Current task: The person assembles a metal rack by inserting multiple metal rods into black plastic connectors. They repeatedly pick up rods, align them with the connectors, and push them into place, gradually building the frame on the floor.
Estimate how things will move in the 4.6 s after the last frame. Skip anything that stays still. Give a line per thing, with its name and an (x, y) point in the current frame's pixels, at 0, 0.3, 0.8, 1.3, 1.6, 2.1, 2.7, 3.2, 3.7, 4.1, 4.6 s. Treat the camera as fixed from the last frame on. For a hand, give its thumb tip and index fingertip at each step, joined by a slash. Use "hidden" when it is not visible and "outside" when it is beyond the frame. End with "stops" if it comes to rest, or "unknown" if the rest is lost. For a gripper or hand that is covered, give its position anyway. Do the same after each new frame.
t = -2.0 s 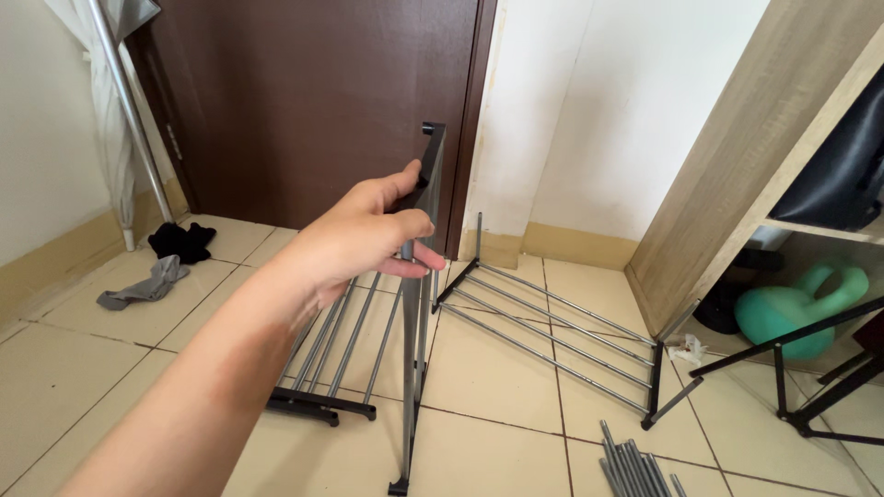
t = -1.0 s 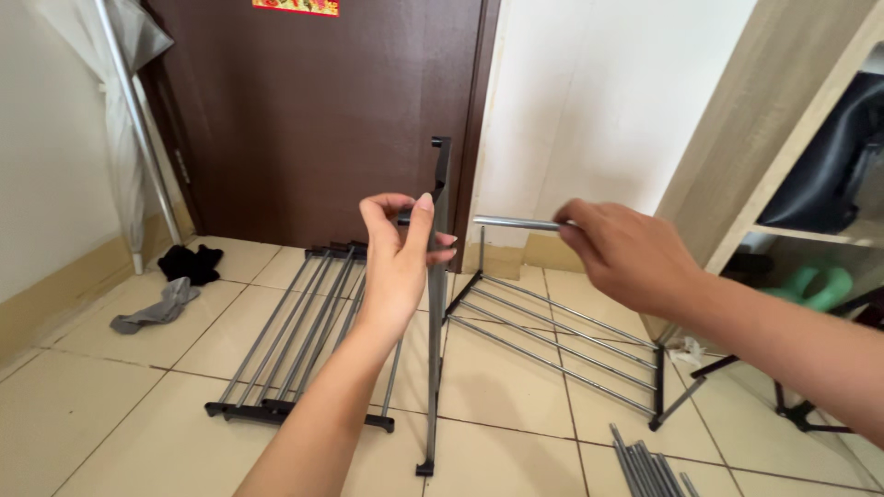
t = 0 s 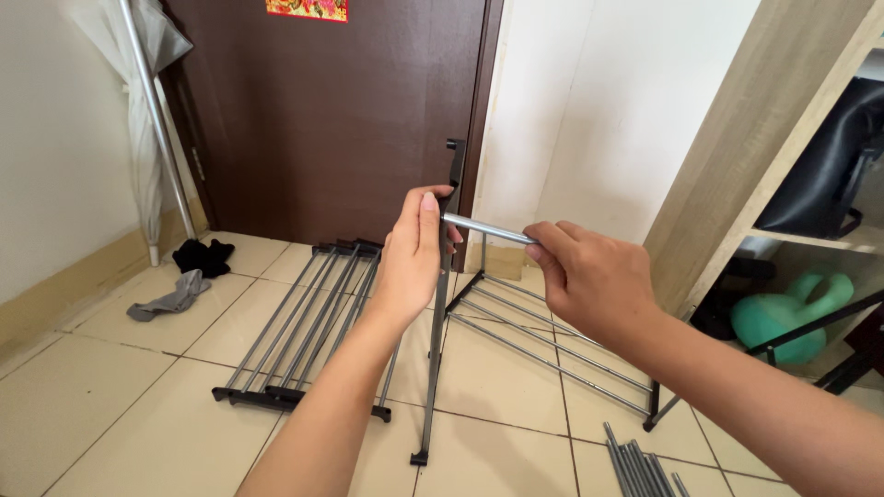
metal rack shelf with black ends: (441, 304) (439, 304) (440, 299) (446, 301) (443, 300) (441, 299) (442, 293) (440, 296) (439, 296) (432, 292) (420, 295)
left hand: (429, 198)/(449, 193) (427, 199)/(427, 213) (437, 199)/(434, 215) (440, 201)/(434, 220) (438, 200)/(433, 217) (429, 198)/(428, 211) (433, 197)/(430, 214) (428, 194)/(426, 211) stops
right hand: (532, 245)/(533, 243) (537, 237)/(535, 236) (545, 224)/(551, 243) (530, 220)/(533, 251) (549, 228)/(536, 232) (558, 232)/(543, 233) (559, 235)/(550, 234) (551, 228)/(545, 238) (526, 222)/(531, 248) (555, 237)/(537, 233) (558, 235)/(544, 231)

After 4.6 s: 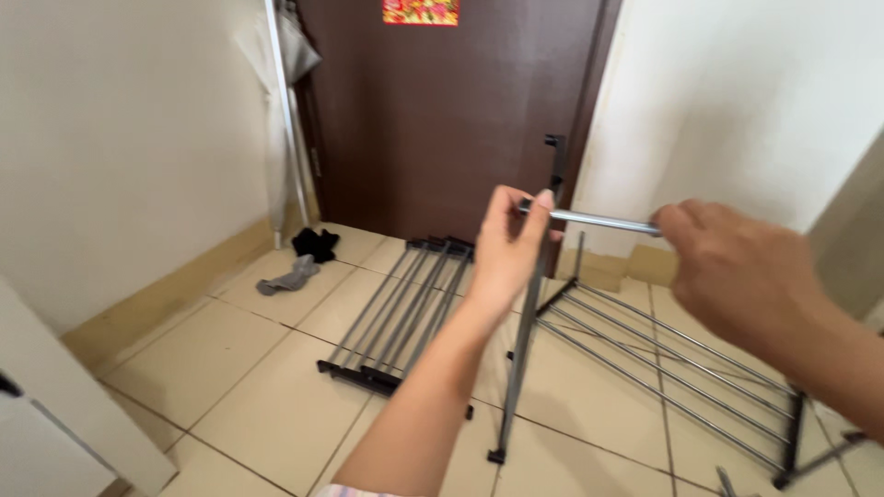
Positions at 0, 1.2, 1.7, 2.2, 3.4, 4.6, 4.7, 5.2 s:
metal rack shelf with black ends: (533, 297) (536, 292) (544, 297) (551, 299) (547, 301) (546, 300) (548, 300) (556, 300)
right hand: (697, 246)/(678, 241) (700, 231)/(686, 244) (662, 228)/(663, 254) (653, 239)/(648, 263) (671, 247)/(655, 263) (689, 261)/(676, 257) (680, 258)/(672, 265) (694, 267)/(682, 252)

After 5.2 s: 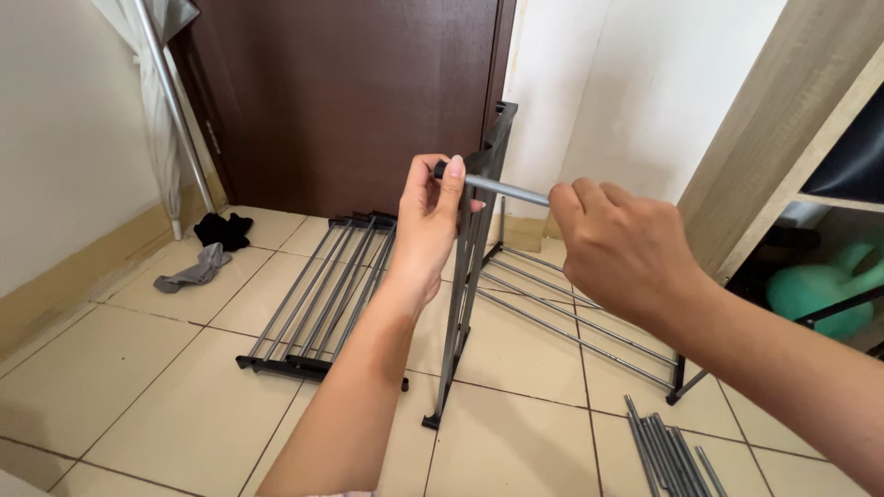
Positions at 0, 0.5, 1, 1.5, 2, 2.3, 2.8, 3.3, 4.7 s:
metal rack shelf with black ends: (468, 265) (460, 266) (461, 264) (454, 263) (457, 265) (452, 263) (456, 257) (458, 281) (448, 306)
short gray metal rod: (532, 197) (535, 195) (528, 199) (531, 191) (527, 196) (513, 189) (521, 182) (475, 231) (398, 283)
short gray metal rod: hidden hidden hidden hidden hidden hidden hidden (666, 469) (603, 188)
left hand: (459, 163)/(465, 176) (460, 163)/(463, 177) (452, 164)/(458, 177) (453, 163)/(456, 179) (444, 167)/(449, 178) (435, 169)/(429, 178) (437, 155)/(438, 171) (421, 188)/(423, 162) (447, 187)/(446, 175)
right hand: (591, 220)/(580, 206) (569, 193)/(568, 217) (563, 199)/(571, 226) (591, 212)/(575, 211) (582, 207)/(568, 182) (721, 280)/(715, 281) outside (654, 488)/(666, 470) (627, 211)/(635, 199)

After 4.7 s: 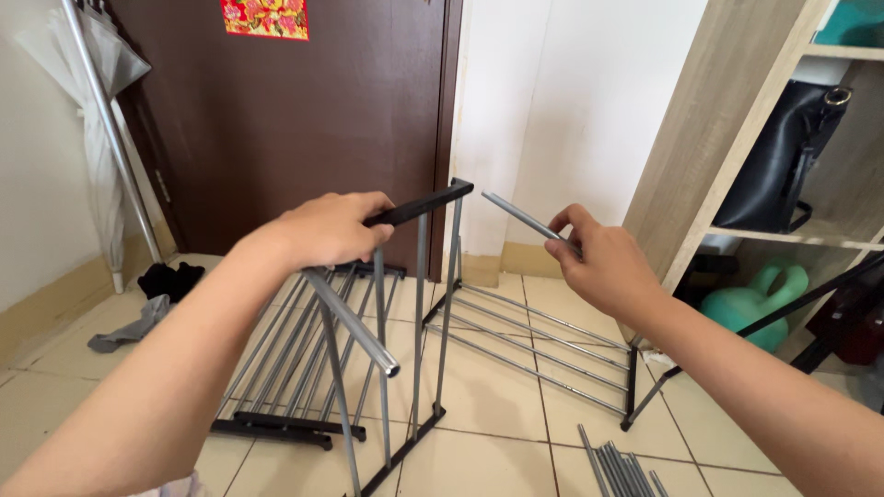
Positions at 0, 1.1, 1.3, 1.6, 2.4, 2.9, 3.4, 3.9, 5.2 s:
short gray metal rod: (349, 319) (365, 335) (366, 336) (366, 343) (376, 345) (375, 340) (379, 344) (382, 345) (376, 341)
short gray metal rod: (532, 224) (517, 202) stops
left hand: (392, 228)/(392, 216) (399, 222)/(410, 199) (399, 223)/(412, 201) (402, 225)/(413, 201) (406, 225)/(418, 200) (400, 224)/(416, 199) (399, 224)/(416, 199) (402, 226)/(418, 201) (395, 222)/(411, 197)
right hand: (552, 243)/(560, 232) (542, 215)/(539, 208) (547, 208)/(541, 206) (543, 205)/(539, 209) (539, 200)/(541, 201) (534, 204)/(544, 208) (548, 210)/(547, 209) (532, 202)/(543, 208) (538, 197)/(539, 218)

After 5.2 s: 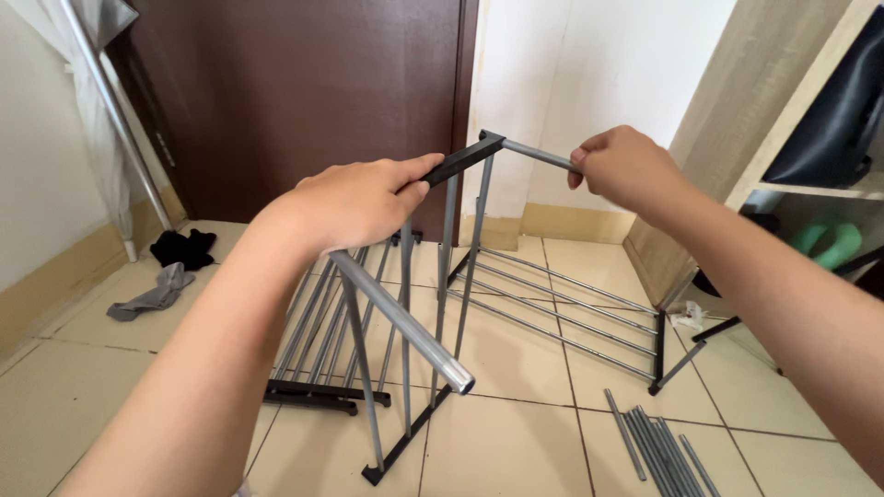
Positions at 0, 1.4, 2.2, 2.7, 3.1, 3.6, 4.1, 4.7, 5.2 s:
short gray metal rod: (398, 318) (395, 318) (392, 320) (356, 321) (394, 320) (394, 318) (386, 315) stops
left hand: (418, 185)/(434, 157) (431, 191)/(443, 160) (428, 190)/(439, 162) (423, 198)/(437, 162) (434, 192)/(449, 161) (436, 194)/(449, 162) (437, 191)/(452, 156) (426, 197)/(445, 162) (434, 197)/(452, 164)
right hand: (575, 156)/(574, 181) (572, 163)/(564, 172) (585, 163)/(573, 183) (591, 165)/(583, 190) (609, 181)/(601, 176) (603, 177)/(596, 175) (588, 164)/(579, 183) (584, 165)/(573, 188) (605, 184)/(596, 186)

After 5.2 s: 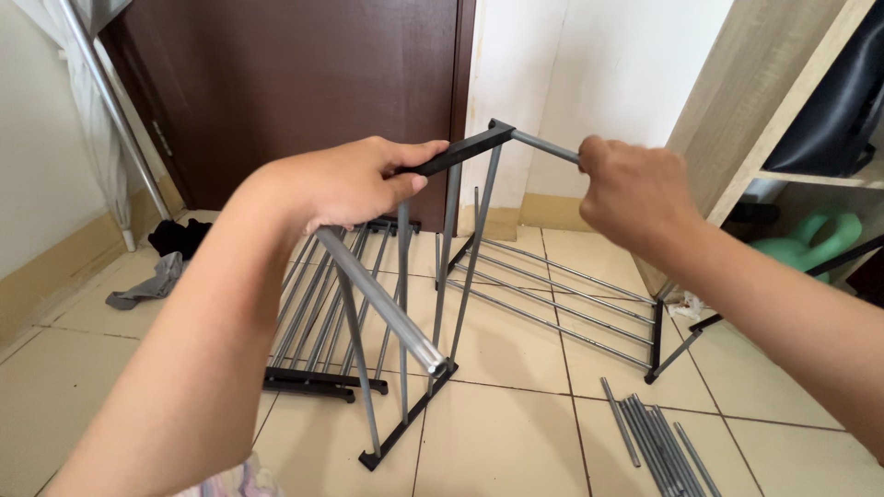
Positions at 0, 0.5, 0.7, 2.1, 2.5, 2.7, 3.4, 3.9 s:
short gray metal rod: (566, 155) (561, 146) (556, 148) (551, 148) (553, 146) (546, 147) (546, 143) (554, 144)
left hand: (428, 181)/(447, 147) (408, 181)/(424, 147) (424, 177)/(444, 139) (414, 177)/(413, 171) (412, 173)/(411, 169) stops
right hand: (604, 168)/(594, 170) (574, 149)/(591, 156) (571, 156)/(577, 165) (562, 136)/(561, 165) (581, 165)/(574, 153) (560, 143)/(551, 163) (569, 147)/(561, 157) (576, 151)/(583, 154)

